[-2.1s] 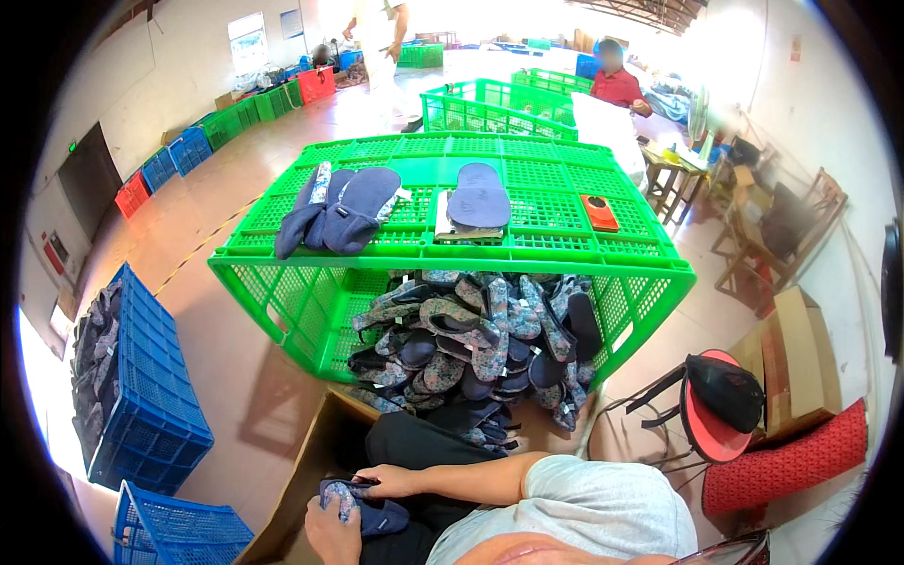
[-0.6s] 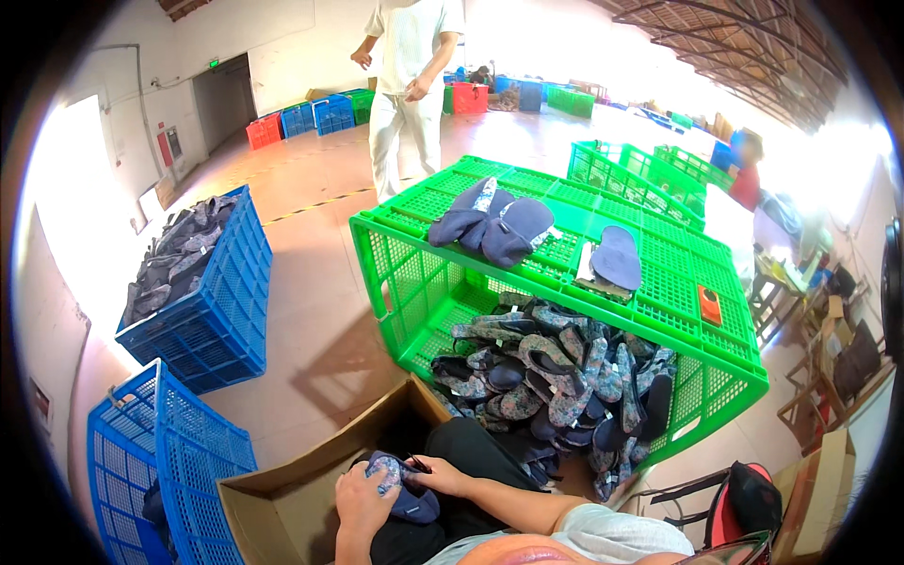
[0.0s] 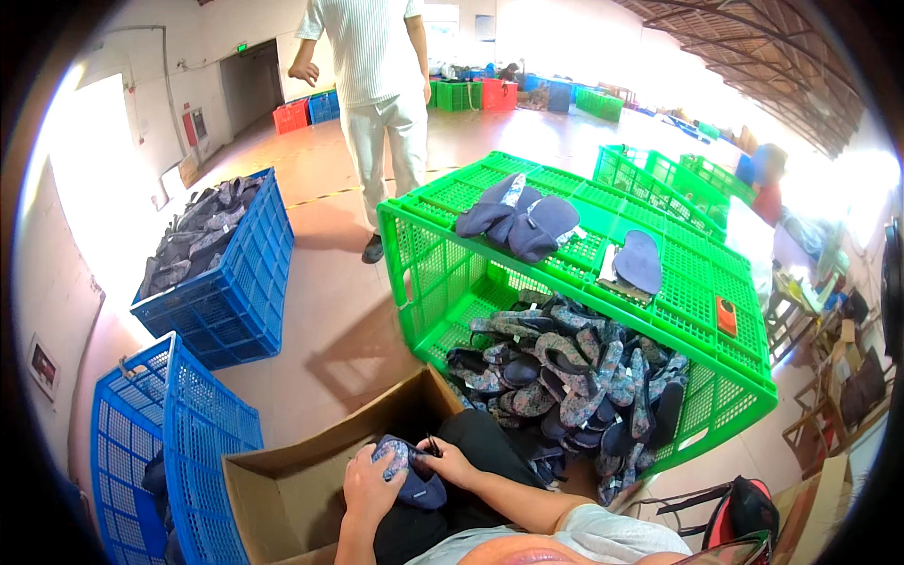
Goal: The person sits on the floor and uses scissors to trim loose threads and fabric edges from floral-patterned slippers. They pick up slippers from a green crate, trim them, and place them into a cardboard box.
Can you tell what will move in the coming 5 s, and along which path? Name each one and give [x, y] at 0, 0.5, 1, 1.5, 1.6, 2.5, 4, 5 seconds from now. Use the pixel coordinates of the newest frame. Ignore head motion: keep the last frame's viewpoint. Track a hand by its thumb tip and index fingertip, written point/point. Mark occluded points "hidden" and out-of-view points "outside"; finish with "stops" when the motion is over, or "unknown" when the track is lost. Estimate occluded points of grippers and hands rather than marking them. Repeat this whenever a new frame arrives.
navy slipper with floral lining: [410, 473] [402, 484] [402, 486] [383, 477] [388, 480] [391, 484] [389, 495] [397, 493]
small dark thread snips with green cord: [432, 448] [420, 452] [420, 463] [403, 464] [406, 463] [415, 468] [420, 469] hidden
left hand: [402, 475]/[390, 458] [397, 486]/[388, 470] [389, 475]/[381, 464] [363, 448]/[361, 445] [366, 451]/[363, 447] [376, 466]/[372, 463] [397, 499]/[351, 460] [396, 512]/[333, 479]
right hand: [417, 459]/[416, 453] [404, 460]/[407, 463] [406, 471]/[413, 473] [390, 470]/[397, 474] [390, 469]/[396, 474] [401, 474]/[409, 480] [424, 493]/[408, 481] [433, 447]/[413, 461]

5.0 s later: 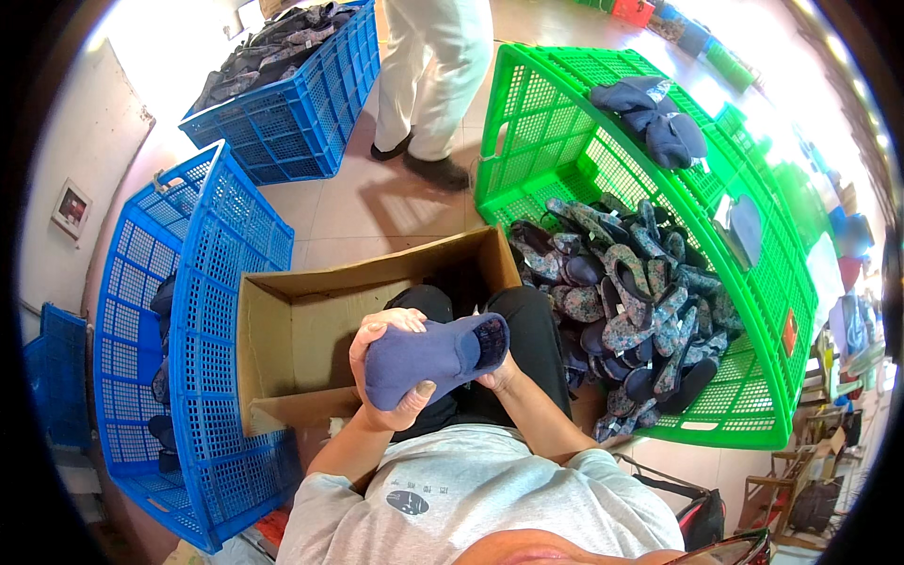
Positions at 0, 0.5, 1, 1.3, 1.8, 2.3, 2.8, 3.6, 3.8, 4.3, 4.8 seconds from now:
navy slipper with floral lining: [434, 357] [432, 339] [445, 322] [459, 325] [467, 340] [464, 344] [465, 339] [481, 340] [473, 332] [133, 231] hidden
left hand: [437, 385]/[377, 326] [407, 363]/[368, 304] [370, 302]/[376, 284] [396, 316]/[399, 311] [414, 348]/[417, 351] [415, 356]/[416, 361] [415, 347]/[421, 357] [429, 353]/[441, 357] [411, 341]/[425, 353] [149, 266]/[156, 259] [322, 305]/[322, 300]
right hand: [481, 315]/[454, 322] [500, 312]/[488, 308] [537, 293]/[525, 297] [548, 293]/[535, 299] [548, 292]/[535, 301] [546, 292]/[532, 297] [555, 293]/[530, 304] [561, 293]/[541, 298] [556, 293]/[536, 296] [550, 297]/[538, 291] [548, 296]/[539, 291]

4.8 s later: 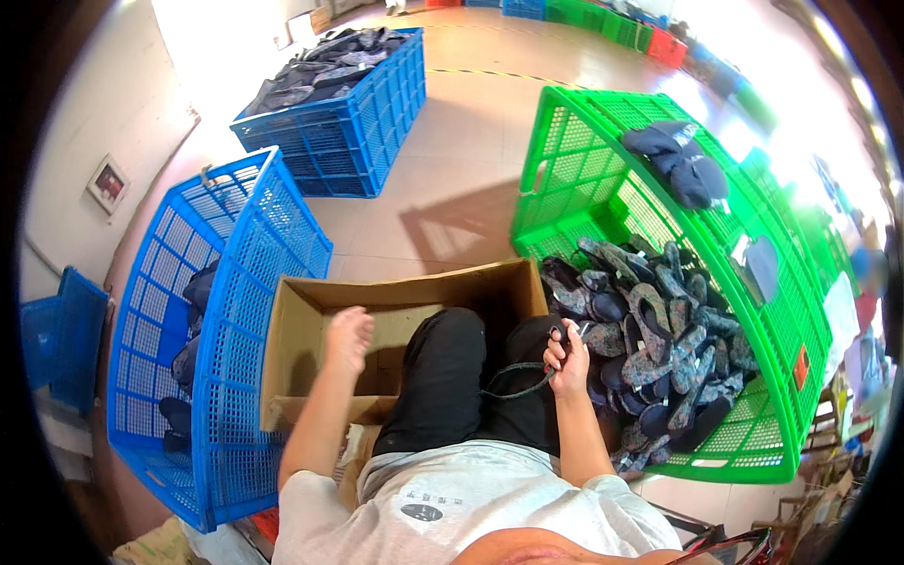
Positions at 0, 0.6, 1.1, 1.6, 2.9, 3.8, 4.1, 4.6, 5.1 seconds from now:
floral slipper with navy trim: [650, 332] [650, 332] [650, 332] [649, 333] [448, 344] [440, 372] stops
small dark thread snips with green cord: [564, 340] [628, 360] [665, 371] [662, 361] [535, 354] [532, 352] [534, 352] [516, 359] [522, 347]
left hand: [361, 313]/[361, 308] [465, 336]/[470, 327] [468, 336]/[474, 325] [471, 337]/[477, 327] [444, 340]/[436, 342] [484, 364]/[485, 355] [490, 361]/[491, 354] stops
right hand: [575, 326]/[567, 321] [615, 384]/[614, 381] [657, 361]/[673, 364] [658, 355]/[664, 359] [507, 364]/[514, 351] [520, 360]/[516, 343] [543, 342]/[533, 341] [514, 358]/[512, 362] [521, 349]/[517, 354]

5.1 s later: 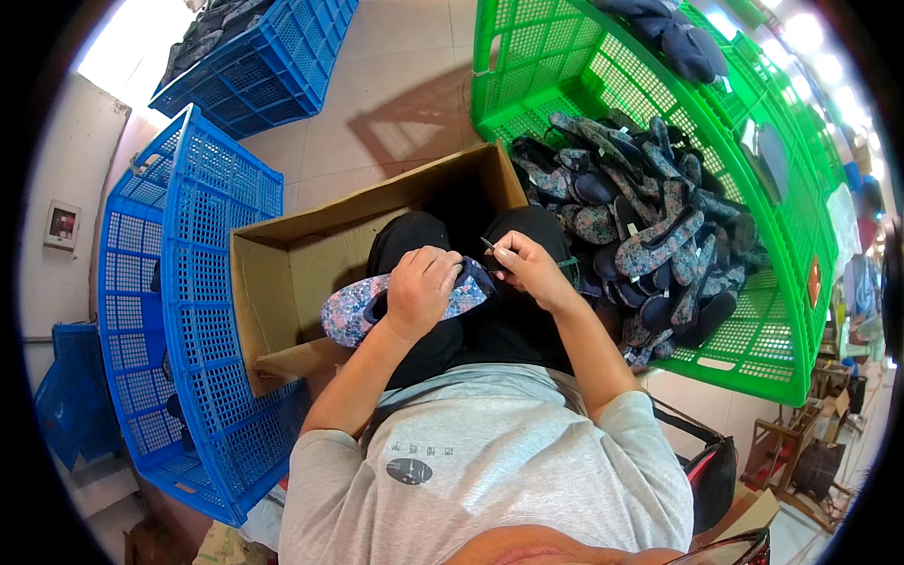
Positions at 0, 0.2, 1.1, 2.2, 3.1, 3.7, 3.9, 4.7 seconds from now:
floral slipper with navy trim: [404, 299] [403, 297] [398, 307] [399, 320] [398, 332] stops
small dark thread snips with green cord: [496, 250] [494, 284] [490, 322] [491, 247] [500, 245] [520, 236] [534, 239] [454, 271]
left hand: [456, 270]/[457, 264] [451, 270]/[457, 260] [448, 288]/[448, 281] [457, 281]/[458, 245] [450, 282]/[449, 266] [451, 267]/[445, 266] [447, 256]/[441, 261] [449, 244]/[448, 250]
right hand: [495, 253]/[491, 260] [503, 281]/[490, 284] [490, 299]/[473, 305] [469, 253]/[470, 260] [473, 252]/[474, 250] [496, 240]/[490, 240] [526, 237]/[504, 238] [451, 270]/[452, 277]

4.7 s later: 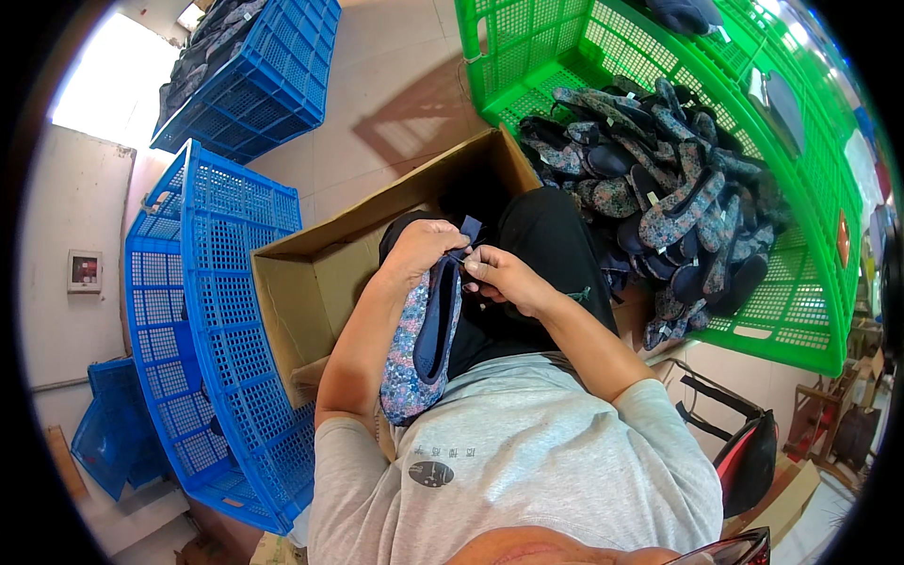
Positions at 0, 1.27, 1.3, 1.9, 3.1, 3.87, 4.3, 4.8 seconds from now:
small dark thread snips with green cord: [470, 266] [471, 261] [471, 261] [471, 262] [460, 283] [455, 278] [465, 265] [471, 268]
left hand: [462, 239]/[463, 245] [466, 238]/[467, 245] [466, 238]/[466, 245] [445, 220]/[451, 217] [430, 279]/[434, 261] [426, 278]/[435, 258] [446, 283]/[444, 258] [436, 287]/[443, 260]
right hand: [467, 265]/[470, 272] [468, 259]/[468, 267] [468, 259]/[468, 266] [472, 260]/[469, 268] [462, 289]/[462, 284] [453, 283]/[457, 282] [457, 277]/[459, 263] [459, 285]/[467, 261]

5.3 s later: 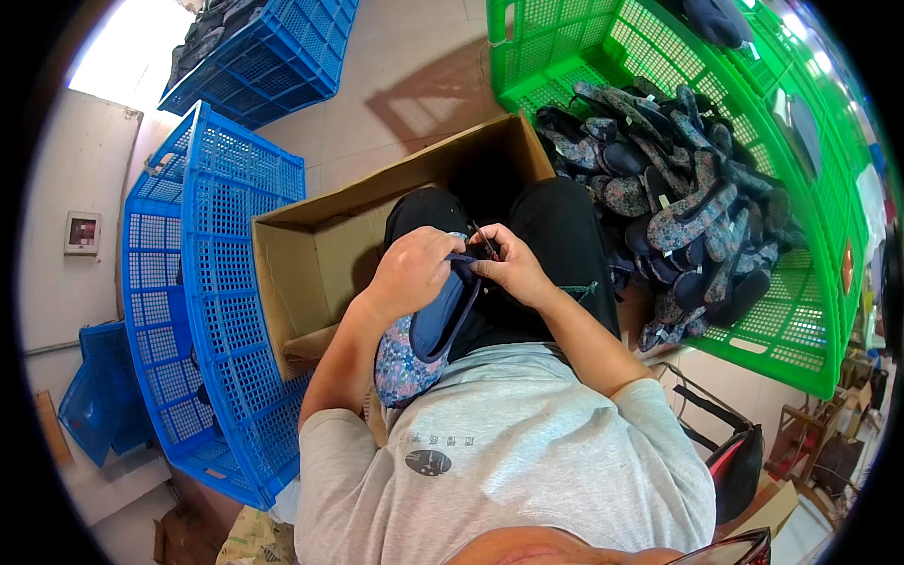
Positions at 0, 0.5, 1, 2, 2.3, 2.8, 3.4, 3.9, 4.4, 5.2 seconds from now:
small dark thread snips with green cord: [486, 243] [485, 247] [484, 246] [486, 249] [486, 247] [486, 244] [489, 247] [485, 245] [484, 255] [477, 299]
left hand: [442, 265]/[457, 253] [439, 268]/[446, 263] [455, 278]/[459, 262] [442, 273]/[450, 267] [448, 275]/[452, 264] [453, 278]/[458, 262] [451, 276]/[458, 268] [448, 280]/[449, 277] [443, 283]/[441, 283] [446, 281]/[441, 280]
right hand: [471, 269]/[473, 244] [472, 279]/[474, 251] [471, 278]/[473, 251] [467, 282]/[468, 253] [470, 285]/[471, 254] [472, 284]/[472, 253] [471, 284]/[473, 253] [469, 282]/[471, 255] [483, 256]/[473, 265] [475, 301]/[474, 304]

